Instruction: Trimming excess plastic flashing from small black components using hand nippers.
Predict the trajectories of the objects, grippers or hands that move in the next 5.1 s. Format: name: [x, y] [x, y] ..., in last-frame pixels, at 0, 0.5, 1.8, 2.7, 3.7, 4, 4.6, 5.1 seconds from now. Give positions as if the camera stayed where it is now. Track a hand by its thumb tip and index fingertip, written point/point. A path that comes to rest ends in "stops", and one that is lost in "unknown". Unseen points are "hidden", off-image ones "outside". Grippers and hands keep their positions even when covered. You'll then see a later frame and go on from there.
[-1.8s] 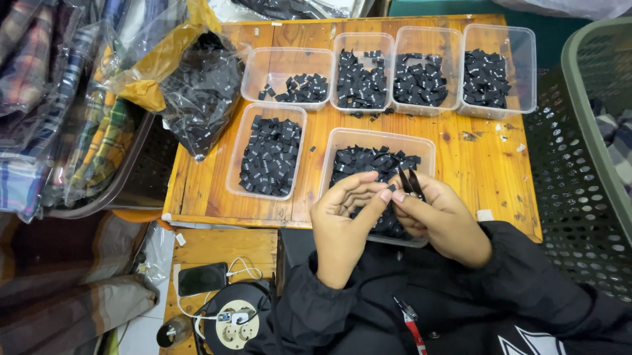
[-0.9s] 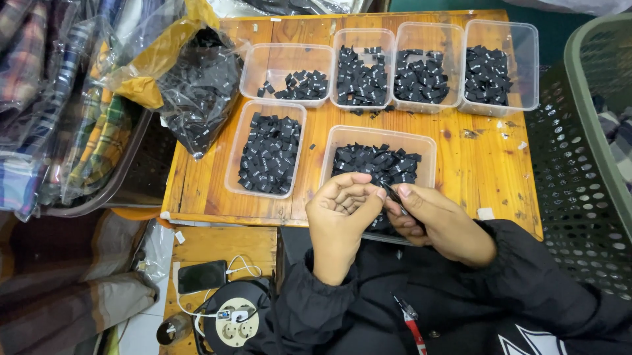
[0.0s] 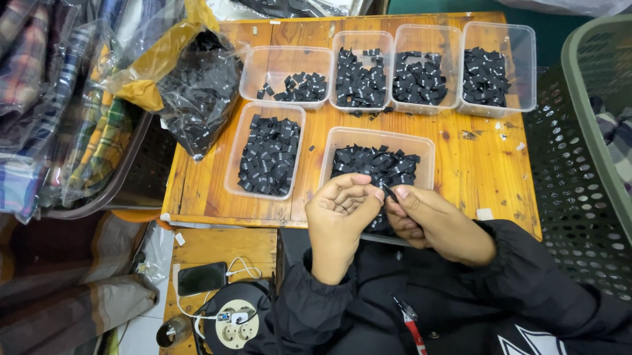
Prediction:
black thread nippers: [395, 197] [475, 174] [469, 168] [460, 184] [477, 158] [421, 163] [326, 172] [381, 115]
small black label: [381, 184] [291, 161] hidden hidden hidden hidden hidden hidden
left hand: [382, 193]/[369, 177] [288, 167]/[276, 158] [285, 230]/[284, 218] [285, 248]/[287, 235] [300, 292]/[301, 277] [281, 280]/[287, 278] [273, 214]/[278, 218] [353, 131]/[325, 107]
right hand: [400, 185]/[399, 214] [481, 159]/[461, 186] [457, 168]/[474, 167] [448, 185]/[461, 183] [467, 145]/[454, 147] [370, 165]/[367, 158] [320, 172]/[319, 173] [353, 132]/[353, 126]

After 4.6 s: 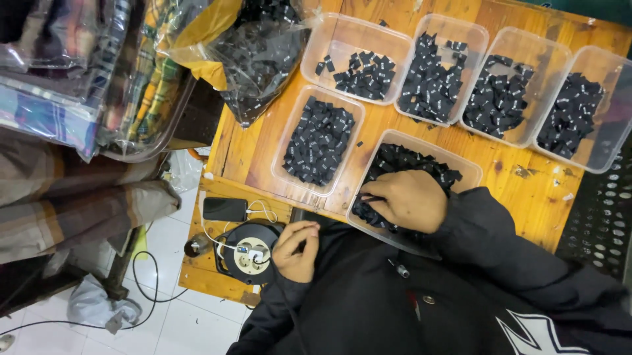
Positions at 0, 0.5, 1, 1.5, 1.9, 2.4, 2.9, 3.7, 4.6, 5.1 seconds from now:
black thread nippers: [373, 198] [449, 172] [450, 172] [423, 196] [420, 194] [419, 194] [416, 192] [477, 190] [436, 202] [429, 208]
small black label: hidden [407, 185] [415, 184] [412, 182] [410, 181] [409, 182] [410, 183] [417, 180] [414, 182] [418, 191]
left hand: [316, 228]/[319, 231] [420, 201]/[397, 158] [413, 184]/[412, 176] [409, 185]/[407, 179] [411, 184]/[407, 180] [409, 187]/[409, 180] [410, 187]/[410, 181] [409, 180]/[413, 173] [418, 189]/[417, 184] [419, 196]/[422, 196]
right hand: [368, 198]/[366, 195] [414, 180]/[416, 171] [428, 176]/[415, 180] [432, 186]/[411, 213] [428, 184]/[414, 215] [427, 186]/[418, 216] [426, 186]/[422, 216] [444, 180]/[448, 177] [447, 193]/[418, 212] [441, 197]/[423, 223]

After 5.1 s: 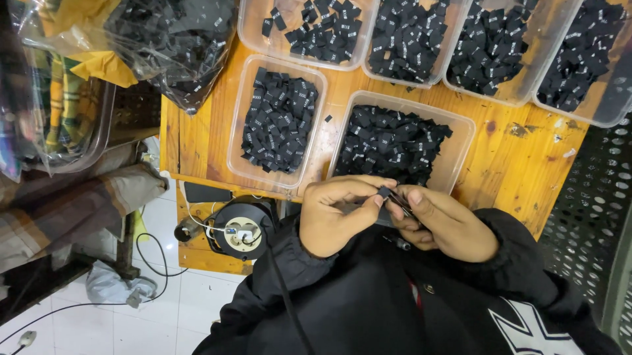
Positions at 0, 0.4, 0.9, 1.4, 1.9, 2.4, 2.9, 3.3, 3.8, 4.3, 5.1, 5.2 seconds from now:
black thread nippers: [401, 204] [398, 206] [396, 207] [395, 206] [397, 205] [395, 204] [426, 191] [429, 180] [428, 162] [385, 158] [427, 168] [428, 167]
small black label: [384, 191] [383, 198] [382, 200] [382, 200] [383, 199] [384, 199] [346, 175] [290, 145] hidden hidden hidden hidden
left hand: [385, 197]/[388, 198] [384, 203]/[382, 205] [383, 205]/[384, 208] [383, 204]/[384, 207] [383, 203]/[384, 206] [383, 204]/[383, 207] [344, 182]/[354, 179] [287, 154]/[290, 144] [315, 162]/[324, 158] [386, 218]/[374, 211] [376, 180]/[378, 166] [376, 179]/[377, 166]
right hand: [414, 190]/[394, 221] [406, 195]/[397, 228] [404, 195]/[399, 228] [402, 197]/[401, 227] [403, 191]/[400, 225] [402, 191]/[402, 225] [440, 177]/[413, 205] [438, 177]/[425, 191] [429, 178]/[417, 155] [396, 163]/[393, 147] [404, 170]/[399, 182] [405, 169]/[402, 179]

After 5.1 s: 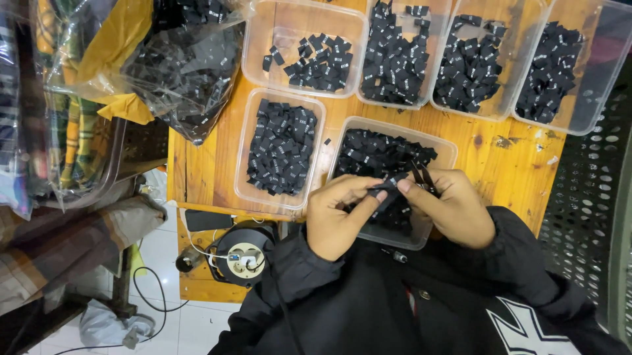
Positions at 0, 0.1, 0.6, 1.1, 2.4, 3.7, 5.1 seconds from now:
black thread nippers: [425, 181] [425, 180] [427, 180] [435, 190] [440, 186] hidden [494, 187]
bunch of small black labels: [387, 186] [385, 185] [375, 195] [359, 207] [352, 202] [362, 194] hidden
left hand: [378, 195]/[380, 181] [378, 194]/[378, 182] [372, 195]/[371, 197] [364, 183]/[367, 197] [357, 172]/[372, 173] [314, 175]/[380, 150] [385, 179]/[388, 192]
right hand: [403, 185]/[400, 196] [404, 184]/[402, 193] [401, 184]/[404, 185] [400, 194]/[395, 188] [419, 173]/[407, 161] [376, 203]/[373, 196] [469, 167]/[462, 182]

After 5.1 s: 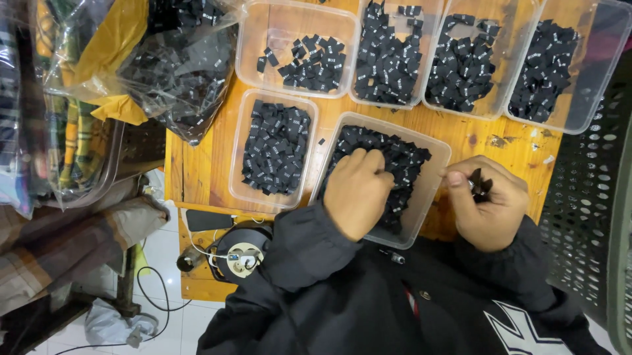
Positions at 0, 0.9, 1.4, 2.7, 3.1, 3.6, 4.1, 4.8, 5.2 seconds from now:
black thread nippers: [479, 186] [442, 170] [405, 193] [397, 196] [397, 198] [399, 199] [398, 198] [423, 191] [432, 188]
small black label: hidden [398, 184] [384, 181] [384, 187] [385, 188] [386, 190] [386, 190] [395, 188] [391, 190]
left hand: [376, 179]/[378, 192] [400, 200]/[398, 177] [380, 186]/[380, 181] [383, 193]/[384, 187] [384, 197]/[385, 190] [385, 197]/[388, 190] [386, 198]/[387, 191] [390, 192]/[389, 182] [393, 197]/[389, 189]
right hand: [454, 167]/[448, 182] [409, 177]/[409, 183] [417, 186]/[392, 209] [405, 187]/[404, 218] [406, 189]/[405, 219] [406, 188]/[405, 220] [406, 188]/[404, 221] [390, 206]/[393, 190] [401, 200]/[396, 194]

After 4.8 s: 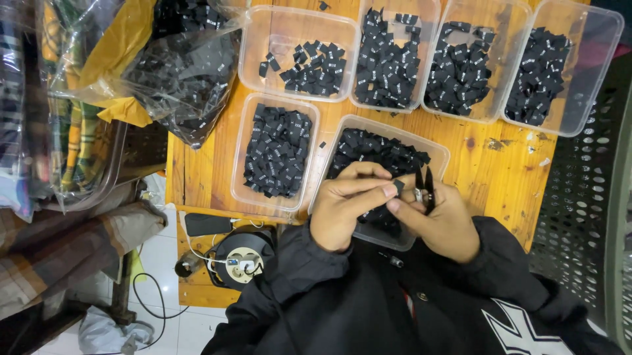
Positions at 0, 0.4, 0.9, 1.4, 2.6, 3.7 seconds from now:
black thread nippers: [425, 190] [434, 187] [403, 191] [405, 184] stops
small black label: [398, 186] [394, 189] [389, 172] stops
right hand: [392, 206]/[395, 190] [403, 199]/[398, 193] [414, 184]/[386, 206] [414, 182]/[396, 207] [417, 180]/[402, 209] [418, 179]/[403, 209]

